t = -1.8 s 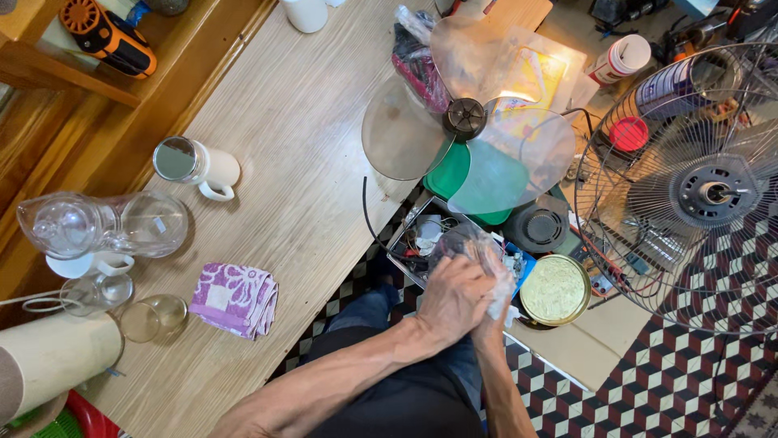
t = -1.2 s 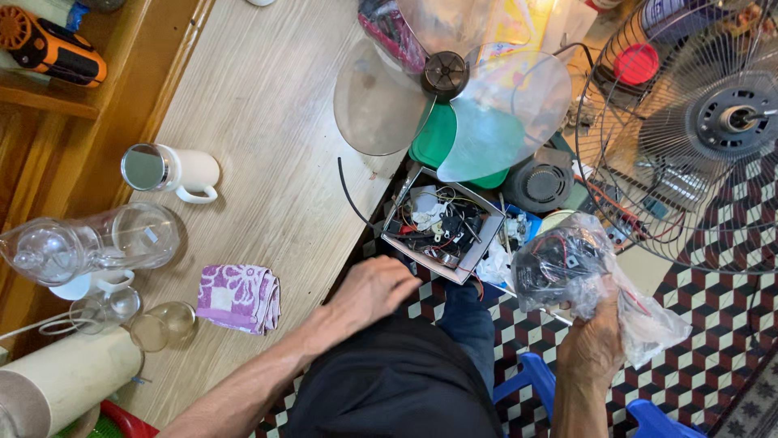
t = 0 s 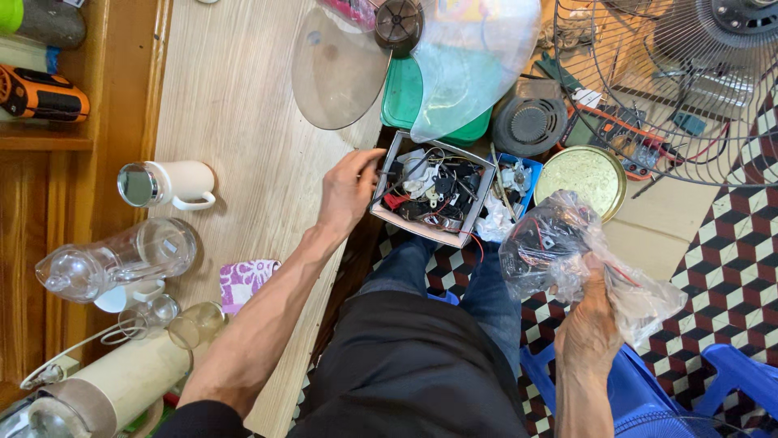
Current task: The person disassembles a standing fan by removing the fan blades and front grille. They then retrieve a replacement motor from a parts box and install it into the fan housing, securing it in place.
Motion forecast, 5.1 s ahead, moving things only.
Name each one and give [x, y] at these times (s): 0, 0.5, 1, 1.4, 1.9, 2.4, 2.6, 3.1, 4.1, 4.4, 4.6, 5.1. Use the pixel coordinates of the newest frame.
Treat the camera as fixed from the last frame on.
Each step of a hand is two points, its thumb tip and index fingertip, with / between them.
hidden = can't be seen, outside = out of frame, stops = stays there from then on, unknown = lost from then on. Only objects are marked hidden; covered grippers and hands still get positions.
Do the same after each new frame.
motor wrapped in clear plastic bag: [571, 258] [567, 256] [553, 258] [553, 253] [555, 263] [584, 279] [580, 279] [577, 279] [433, 184] [435, 184] [433, 193] [433, 193]
black sleeved cable: [395, 174] [385, 175] [370, 242] [349, 207] [348, 145] [354, 166] [353, 164] [341, 186] [389, 267] stops
round gold tin lid: [581, 183] [581, 183] [581, 183] [581, 183] [581, 183] [581, 183] [581, 183] [581, 183] [581, 183] [581, 183] [581, 183] [587, 198]
left hand: [374, 166]/[379, 151] [413, 217]/[405, 203] [415, 207]/[413, 190] [421, 154]/[418, 154] [414, 212]/[415, 189] [449, 209]/[478, 182] [435, 204]/[454, 189] [411, 215]/[413, 206] [385, 195]/[399, 146] [415, 212]/[426, 182] [415, 209]/[421, 180] [432, 224]/[438, 185]
right hand: [592, 260]/[591, 248] [582, 260]/[579, 247] [572, 260]/[566, 250] [565, 256]/[570, 239] [569, 268]/[577, 249] [605, 283]/[608, 274] [605, 286]/[602, 280] [605, 284]/[607, 275] [424, 210]/[432, 176] [405, 232]/[430, 184] [519, 268]/[526, 252] [619, 231]/[605, 235]

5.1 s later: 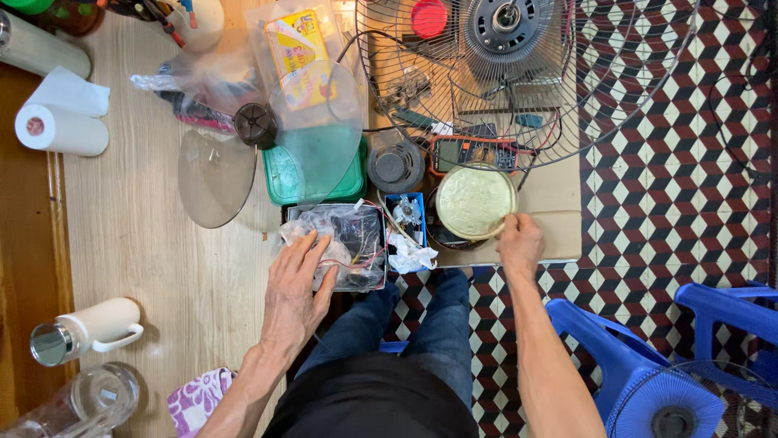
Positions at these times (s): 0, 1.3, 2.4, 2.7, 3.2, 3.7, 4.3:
motor wrapped in clear plastic bag: [337, 243] [320, 239] stops
round gold tin lid: [475, 201] [537, 215] stops
crumpled white cloth: [411, 254] [400, 252] [346, 230] [382, 233] [387, 254] [431, 256] [470, 224]
left hand: [333, 272]/[324, 236] [398, 279]/[402, 268] [323, 249]/[324, 239] [324, 246]/[323, 237] [344, 268]/[342, 258] [347, 274]/[346, 257] [396, 274]/[393, 249]
right hand: [512, 218]/[505, 225] [460, 229]/[466, 222] [352, 245]/[365, 213] [391, 237]/[395, 222] [401, 259]/[409, 233] [452, 269]/[448, 260] [497, 249]/[487, 237]

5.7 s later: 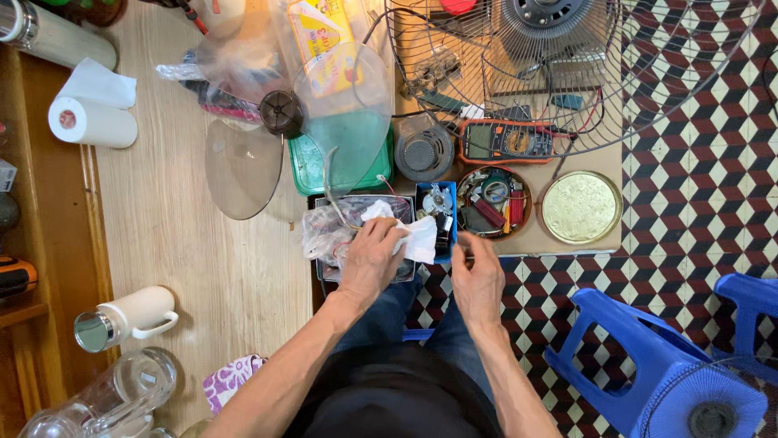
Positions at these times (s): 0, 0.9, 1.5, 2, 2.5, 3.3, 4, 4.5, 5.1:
crumpled white cloth: [407, 234] [398, 234] [406, 211] [387, 198] stops
translucent three-blade fan propeller: [281, 113] [281, 113] [281, 113] [281, 113] [281, 113] [264, 81] [190, 194] [179, 204] [179, 204]
knotted plastic bag of red and black parts: [225, 89] [225, 89] [225, 89] [225, 89] [225, 89] [225, 89] [225, 89] [231, 67] [189, 103]
left hand: [400, 251]/[401, 233] [399, 252]/[394, 240] [403, 236]/[408, 228] [353, 258]/[343, 215] [346, 227]/[351, 200] [239, 165]/[264, 159] [202, 265]/[212, 249] [265, 112]/[245, 76] [253, 98]/[239, 86]
right hand: [454, 249]/[459, 234] [428, 268]/[428, 244] [426, 239]/[442, 218] [404, 249]/[390, 215] [398, 223]/[385, 201] [363, 220]/[345, 189] [368, 210]/[370, 179] [390, 235]/[394, 201] [427, 192]/[433, 164]

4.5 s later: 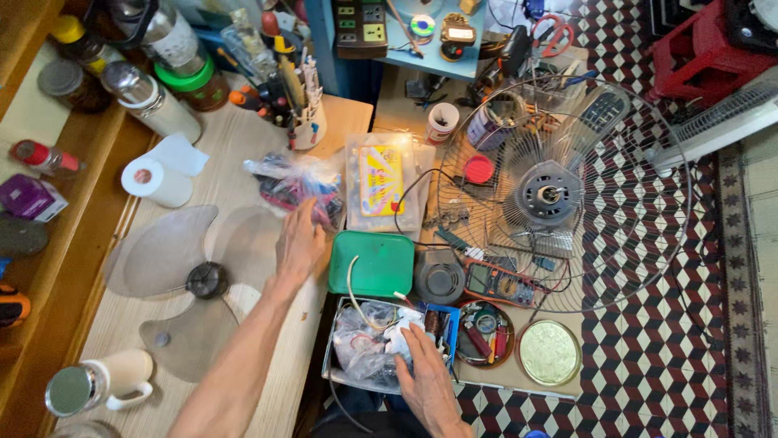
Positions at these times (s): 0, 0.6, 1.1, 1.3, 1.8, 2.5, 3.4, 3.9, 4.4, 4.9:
knotted plastic bag of red and black parts: [299, 189] [248, 198] [253, 212] stops
orange digital multimeter: [501, 285] [501, 285] [501, 285] [501, 285] [501, 285] [501, 285] [501, 285] [501, 298] [510, 297] [519, 297]
left hand: [320, 232]/[314, 203] [305, 213]/[296, 200] [388, 202]/[344, 168] [397, 207]/[357, 168] [392, 199]/[364, 179] [414, 297]/[412, 264] [425, 283]/[409, 266] [456, 329]/[450, 295] [437, 331]/[429, 294] [438, 315]/[428, 281]
right hand: [399, 362]/[408, 331] [429, 325]/[438, 302] [433, 302]/[443, 280] [427, 297]/[429, 280] [457, 322]/[464, 301] [449, 319]/[458, 306] [453, 306]/[454, 294] [463, 294]/[467, 285] [459, 281]/[468, 272] [460, 288]/[468, 282]

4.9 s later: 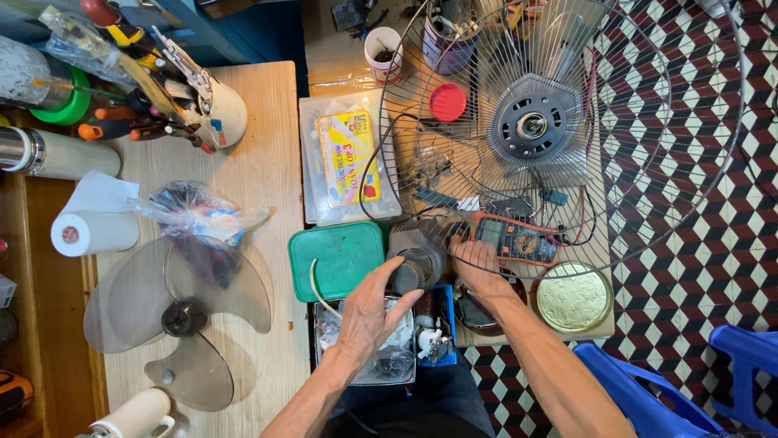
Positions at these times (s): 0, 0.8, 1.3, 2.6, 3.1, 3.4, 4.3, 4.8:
gray plastic motor cover: [416, 255] [440, 243] [439, 239] [432, 232] [375, 228] stops
black plastic lock nut: hidden hidden hidden [529, 350] [640, 310] outside [487, 98] [467, 108]
left hand: [420, 295]/[400, 260] [421, 279]/[410, 240] [419, 286]/[407, 214] [454, 268]/[413, 220] [659, 334]/[637, 298] outside [483, 105]/[463, 105] [492, 105]/[448, 125]
right hand: [456, 240]/[463, 232] [482, 238]/[474, 243] [478, 234]/[475, 239] [527, 358]/[527, 353] [642, 332]/[652, 319] outside [709, 17]/outside [524, 50]/[478, 33]

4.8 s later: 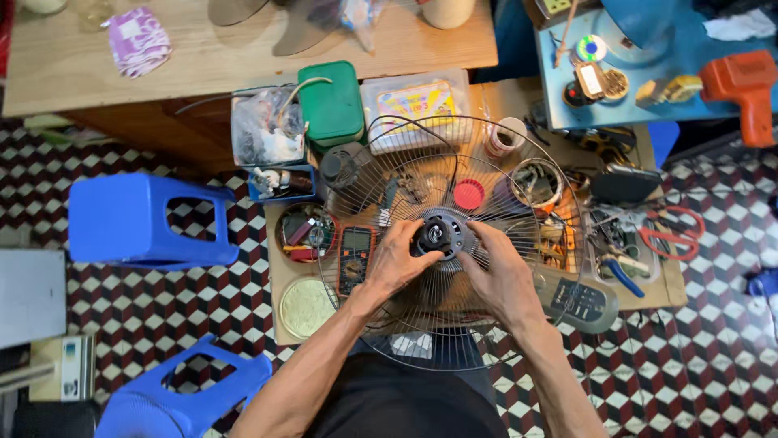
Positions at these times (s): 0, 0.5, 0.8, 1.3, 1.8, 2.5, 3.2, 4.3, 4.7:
black plastic lock nut: [434, 235] [427, 225] stops
left hand: [437, 255]/[421, 220] [435, 243]/[415, 213] [394, 253]/[366, 227] [346, 279]/[309, 279] [346, 279]/[315, 279] [334, 294]/[328, 281] [332, 294]/[328, 281] [332, 294]/[333, 282] [332, 294]/[336, 282]
right hand: [462, 261]/[474, 224] [440, 242]/[424, 205] [442, 241]/[428, 204] [436, 241]/[428, 203] [431, 245]/[437, 201] [428, 244]/[427, 204] [434, 240]/[415, 196] [424, 243]/[430, 186] [452, 193]/[451, 189]

